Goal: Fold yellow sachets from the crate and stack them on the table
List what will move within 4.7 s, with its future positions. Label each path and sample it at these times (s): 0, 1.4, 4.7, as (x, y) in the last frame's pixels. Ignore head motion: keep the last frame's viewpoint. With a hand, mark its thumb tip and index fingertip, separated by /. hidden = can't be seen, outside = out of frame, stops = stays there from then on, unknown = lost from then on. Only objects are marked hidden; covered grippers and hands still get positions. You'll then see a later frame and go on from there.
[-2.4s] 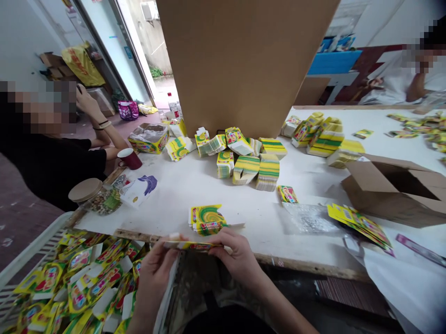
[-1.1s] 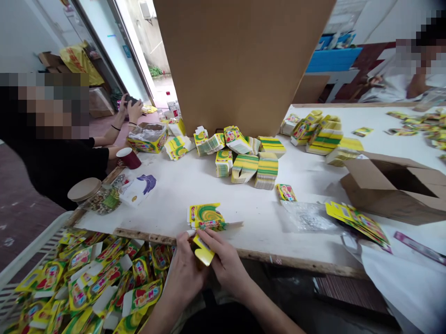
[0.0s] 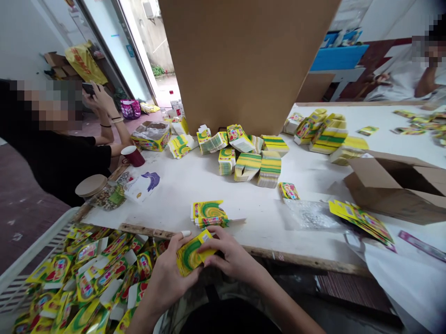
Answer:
yellow printed carton: (196, 251) (145, 257) (110, 276)
yellow printed carton: hidden (213, 208) (232, 274)
left hand: (200, 262)/(190, 235) (147, 266)/(135, 254) (227, 296)/(224, 265)
right hand: (202, 262)/(197, 252) (222, 217)/(222, 213) unknown

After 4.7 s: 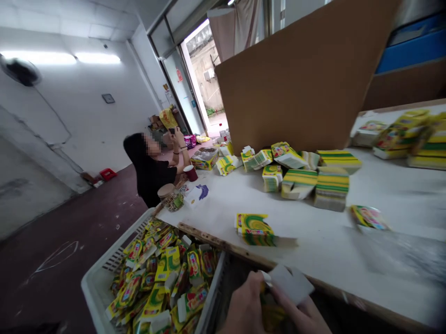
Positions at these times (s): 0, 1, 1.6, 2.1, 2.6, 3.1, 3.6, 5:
yellow printed carton: (280, 297) (251, 282) (243, 274) (252, 273) (247, 266) (248, 257) (255, 261) (247, 252)
left hand: (275, 321)/(270, 282) (250, 299)/(243, 260) (246, 287)/(237, 252) (252, 286)/(239, 250) (237, 259)/(228, 246) (238, 253)/(228, 242) (244, 260)/(234, 249) (241, 256)/(233, 246)

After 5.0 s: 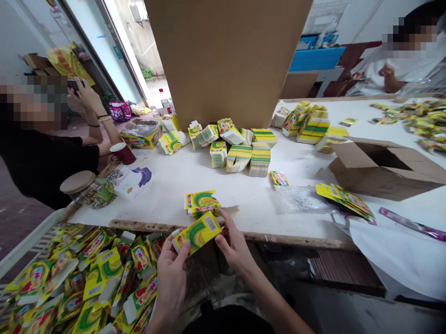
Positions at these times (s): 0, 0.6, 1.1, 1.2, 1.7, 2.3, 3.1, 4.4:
yellow printed carton: (197, 233) (190, 244) (133, 256) hidden hidden hidden hidden hidden
yellow printed carton: hidden (199, 203) (199, 201) (199, 202) (179, 244) (193, 252) (209, 256) (188, 242)
left hand: (191, 240)/(183, 230) (176, 241)/(174, 234) (153, 244)/(146, 235) (166, 243)/(159, 229) (173, 240)/(186, 230) (200, 274)/(192, 227) (214, 265)/(213, 242) (199, 249)/(183, 230)
right hand: (215, 233)/(216, 210) (216, 230)/(210, 219) (215, 206)/(214, 202) (214, 208)/(215, 203) (196, 265)/(199, 245) (211, 249)/(198, 249) (214, 244)/(205, 226) (217, 246)/(210, 238)

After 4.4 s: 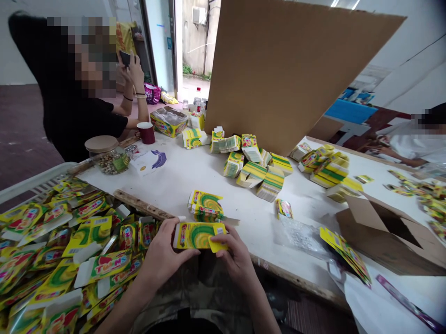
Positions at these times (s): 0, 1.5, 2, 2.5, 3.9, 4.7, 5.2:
yellow printed carton: (200, 236) (100, 234) stops
yellow printed carton: (207, 202) (209, 202) (181, 235) (190, 236) (208, 247) (205, 236) (203, 237)
left hand: (196, 247)/(185, 223) (112, 215)/(100, 209) (181, 235)/(188, 221) (184, 229)/(185, 225) unknown
right hand: (217, 250)/(211, 240) (221, 212)/(222, 204) (191, 250)/(202, 246) (208, 240)/(204, 240) (214, 249)/(209, 229) (214, 250)/(212, 238) (212, 246)/(222, 221)

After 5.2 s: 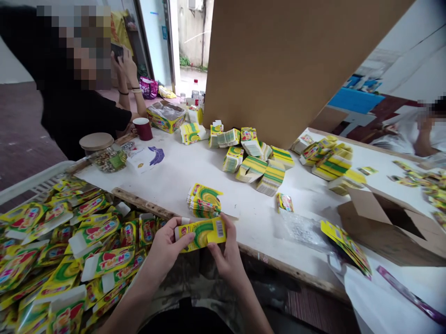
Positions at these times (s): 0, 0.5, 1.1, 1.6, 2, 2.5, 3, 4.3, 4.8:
yellow printed carton: (201, 233) (159, 236) (106, 239) stops
yellow printed carton: (206, 197) (206, 198) (207, 198) (171, 231) (198, 226) (199, 221) (213, 247) (175, 217) (144, 191)
left hand: (196, 231)/(192, 223) (128, 213)/(111, 207) (188, 230)/(187, 221) (164, 222)/(181, 220) (182, 224)/(186, 216) (204, 241)/(195, 215) (205, 261)/(214, 240) (178, 227)/(163, 207) (187, 236)/(177, 213)
right hand: (210, 242)/(220, 217) (217, 208)/(218, 201) (217, 207)/(220, 203) (182, 261)/(196, 248) (214, 235)/(215, 236) (231, 235)/(231, 231) (215, 241)/(209, 231) (223, 219)/(225, 205) (215, 214)/(217, 210)

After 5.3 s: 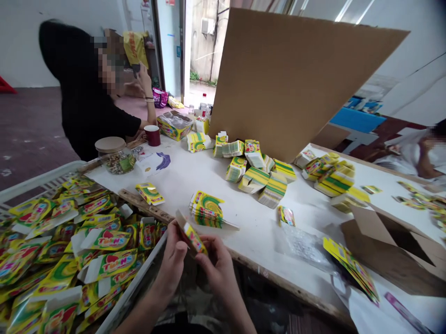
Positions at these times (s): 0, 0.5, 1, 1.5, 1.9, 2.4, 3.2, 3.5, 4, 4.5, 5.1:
yellow printed carton: (192, 235) (197, 248) (209, 251) (205, 251) (200, 247) (200, 250) (200, 240) (204, 241) (180, 228) (193, 234) (191, 236)
left hand: (187, 235)/(189, 223) (198, 279)/(200, 227) (203, 266)/(206, 234) (199, 265)/(206, 233) (192, 261)/(196, 234) (198, 266)/(197, 236) (197, 237)/(190, 223) (199, 242)/(195, 230) (177, 230)/(173, 220) (189, 235)/(186, 226) (188, 236)/(184, 228)
right hand: (194, 255)/(198, 243) (214, 254)/(200, 247) (214, 249)/(211, 241) (208, 256)/(206, 233) (211, 261)/(204, 243) (210, 263)/(205, 251) (211, 258)/(208, 246) (215, 251)/(219, 233) (199, 240)/(209, 211) (206, 235)/(212, 210) (210, 229)/(210, 212)

